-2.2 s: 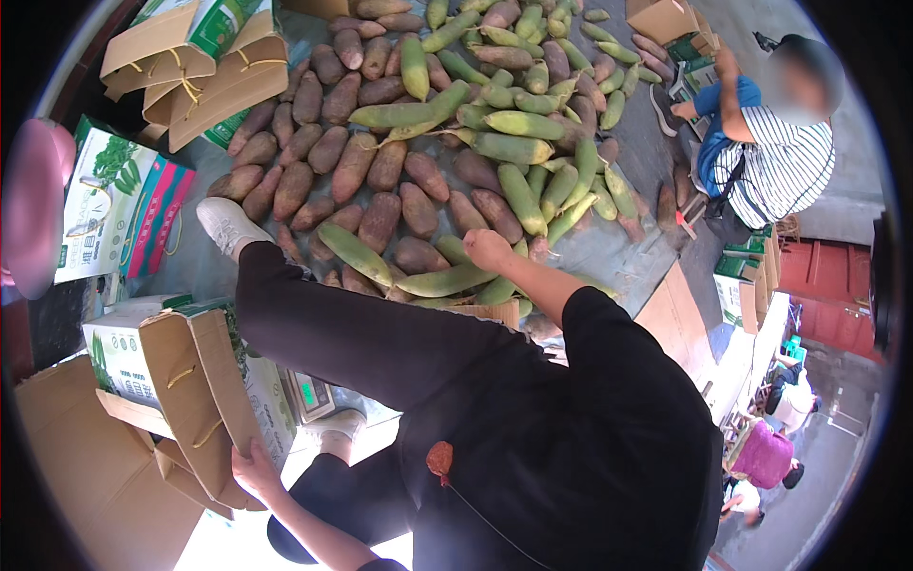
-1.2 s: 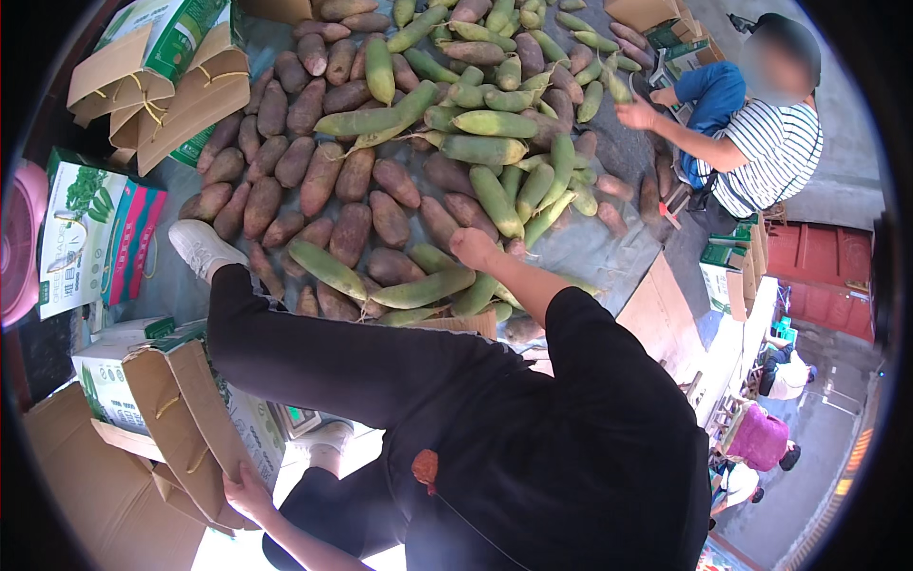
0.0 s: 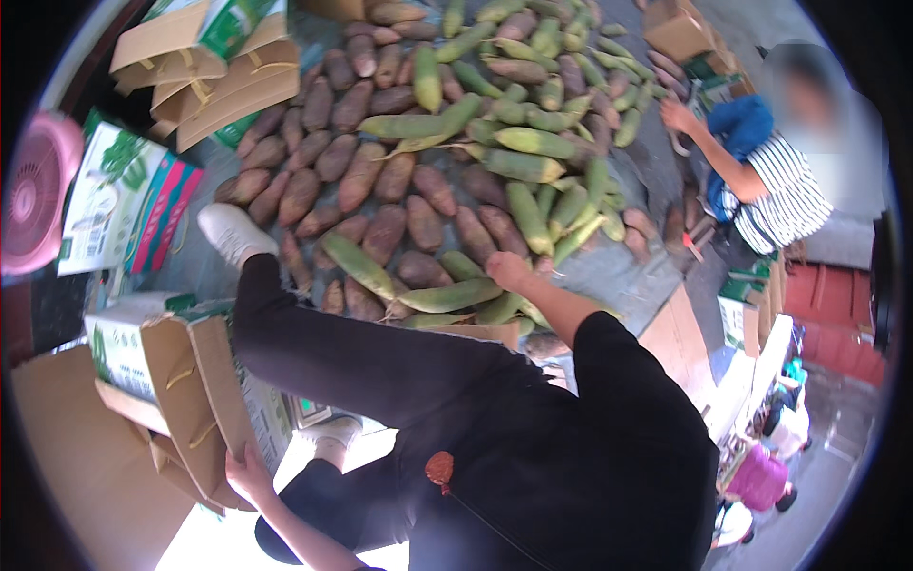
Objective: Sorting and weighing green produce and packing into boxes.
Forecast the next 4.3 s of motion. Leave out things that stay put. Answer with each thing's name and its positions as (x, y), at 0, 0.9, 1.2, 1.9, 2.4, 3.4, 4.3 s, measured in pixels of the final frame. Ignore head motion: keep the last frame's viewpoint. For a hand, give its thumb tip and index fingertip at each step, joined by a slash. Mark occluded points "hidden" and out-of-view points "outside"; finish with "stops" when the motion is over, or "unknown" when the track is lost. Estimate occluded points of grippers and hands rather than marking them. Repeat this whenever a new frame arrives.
short green radish: (568, 207) (568, 216) (569, 214) (550, 208) (486, 150) (192, 349) (192, 349)
right hand: (492, 269)/(490, 269) (576, 205)/(580, 182) (583, 210)/(584, 191) (554, 224)/(548, 205) (498, 170)/(505, 133) (193, 312)/(175, 279) (518, 248)/(518, 244)

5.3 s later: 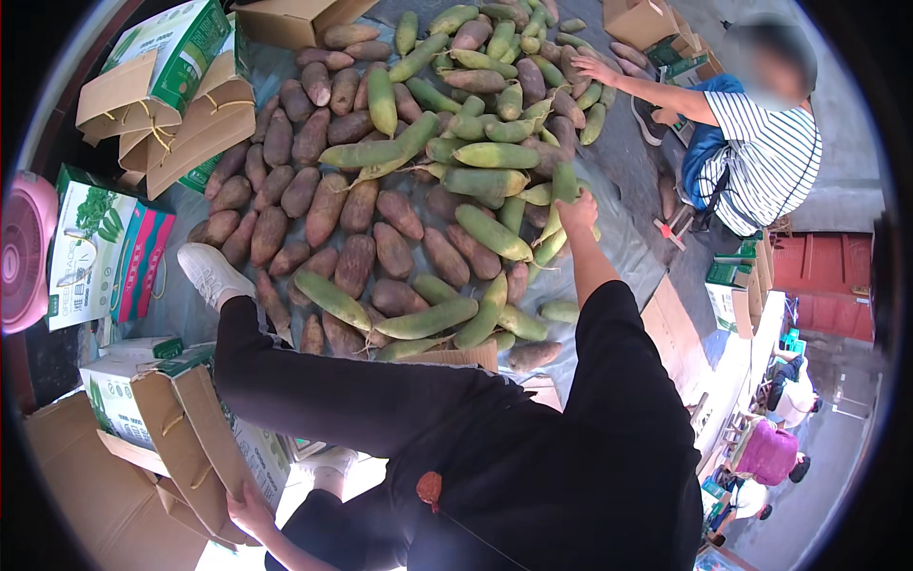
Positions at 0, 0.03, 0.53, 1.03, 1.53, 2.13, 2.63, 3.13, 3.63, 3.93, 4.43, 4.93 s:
green and white cardboard box with yellow handles: (208, 445) (208, 444) (211, 440) (208, 440) (202, 443) (211, 492) (210, 457) (205, 448) (205, 450) (208, 451) (205, 451) (206, 460)
long curved green radish: (565, 183) (564, 181) (564, 183) (538, 189) (447, 142) (122, 479) (196, 435) stops
right hand: (557, 202)/(583, 189) (557, 201)/(584, 188) (552, 193)/(578, 192) (530, 206)/(552, 186) (440, 175)/(456, 129) (153, 522)/(108, 478) (288, 278)/(313, 273) (447, 302)/(445, 290) (437, 307)/(435, 299) (436, 308)/(433, 300) (431, 311)/(426, 304) (426, 316)/(421, 312)

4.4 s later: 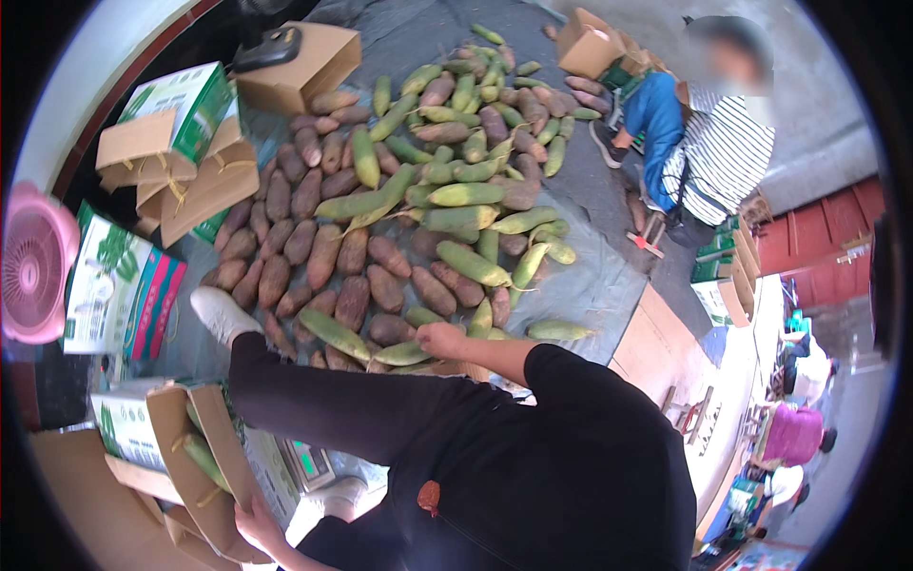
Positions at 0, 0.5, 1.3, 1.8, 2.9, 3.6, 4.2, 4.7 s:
green and white cardboard box with yellow handles: (217, 464) (217, 471) (210, 471) (216, 484) (209, 464) stops
long curved green radish: (205, 460) (205, 460) (205, 460) (205, 460) (221, 470) (211, 508) (227, 379) (393, 279)
left hand: (253, 501)/(242, 498) (256, 501)/(243, 496) (238, 510)/(233, 507) (236, 515)/(232, 512) (193, 441)/(188, 425) (214, 523)/(189, 512) (220, 419)/(172, 377) (239, 409)/(195, 386)
right hand: (424, 344)/(419, 339) (419, 349)/(415, 346) (434, 345)/(431, 339) (432, 342)/(430, 337) (427, 340)/(424, 332) (410, 345)/(406, 340) (319, 353)/(292, 307) (406, 298)/(400, 265)

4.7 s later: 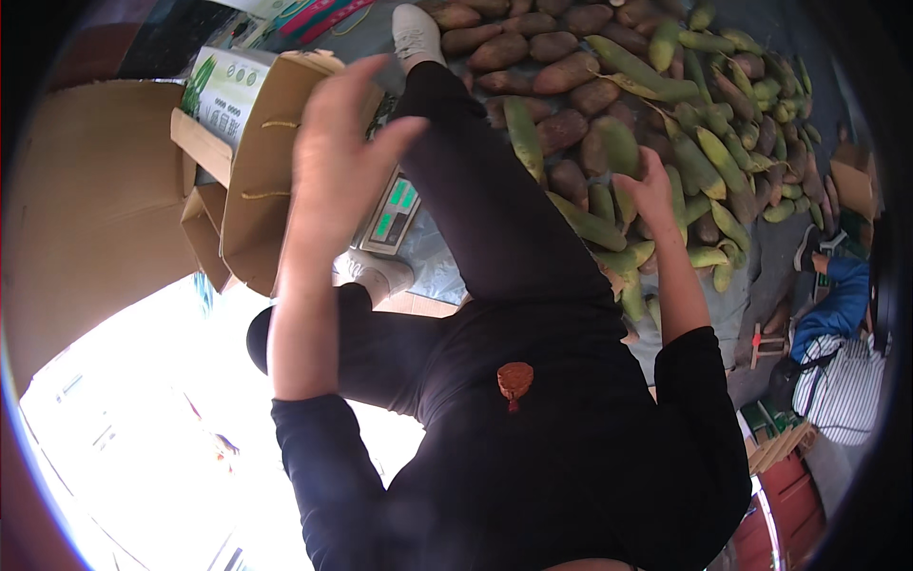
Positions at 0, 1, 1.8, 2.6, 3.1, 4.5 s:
green and white cardboard box with yellow handles: (278, 171) (280, 183) (266, 352) hidden hidden hidden
long curved green radish: (616, 150) hidden hidden (617, 183) stops
left hand: (413, 125)/(381, 62) (306, 193)/(296, 186) (296, 391)/(294, 391) (422, 445)/(422, 448) (372, 434)/(367, 434) (328, 200)/(321, 177)
right hand: (616, 176)/(633, 146) (610, 177)/(613, 164) (595, 118)/(586, 113) (558, 167)/(559, 161) (566, 171)/(564, 167) outside

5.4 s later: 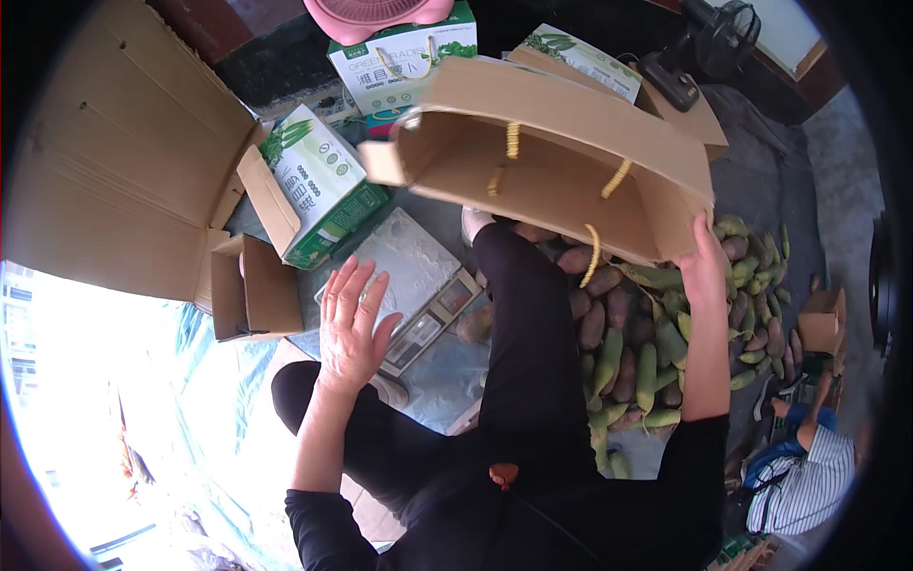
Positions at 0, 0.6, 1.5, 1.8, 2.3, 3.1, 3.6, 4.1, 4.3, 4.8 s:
green and white cardboard box with yellow handles: (549, 164) (350, 253) (390, 277) (379, 276) (349, 273) (358, 289) (373, 290) stops
long curved green radish: (609, 360) (609, 360) (616, 356) (612, 352) (612, 288) (472, 212) (334, 326) hidden hidden hidden
left hand: (396, 317)/(386, 275) (329, 347)/(331, 333) (358, 331)/(355, 319) (362, 334)/(358, 325) (324, 315)/(323, 303) (348, 340)/(348, 331) (348, 345)/(342, 338) (344, 342)/(341, 336) (341, 338)/(338, 329) (338, 338)/(337, 329)
right hand: (703, 213)/(685, 202) (555, 195)/(539, 178) (602, 369)/(611, 373) (606, 367)/(611, 371) (615, 312)/(617, 306) (527, 233)/(524, 199) (343, 301)/(341, 297) (333, 304)/(324, 285) (536, 264)/(537, 246) (648, 380)/(661, 375)

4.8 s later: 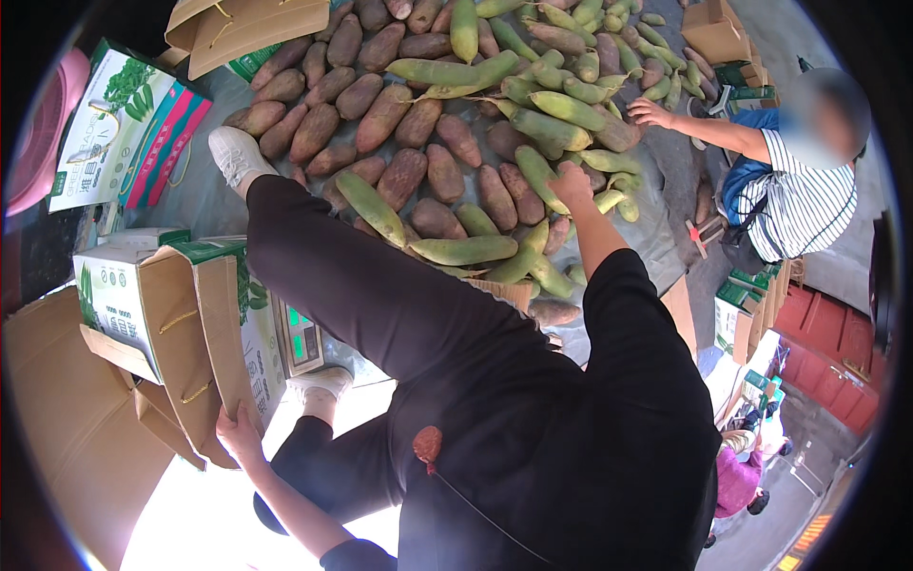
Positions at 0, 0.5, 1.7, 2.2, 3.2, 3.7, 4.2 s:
thick green radish: (541, 177) (536, 167) (201, 408) hidden hidden hidden hidden
light green radish: (568, 110) (568, 110) (568, 110) (568, 110) (576, 111) (555, 123) (548, 92)
right hand: (548, 182)/(560, 167) (539, 192)/(555, 166) (228, 398)/(209, 386) (181, 393)/(156, 375) (556, 113)/(548, 96) (547, 134)/(539, 123) (533, 106)/(552, 79)

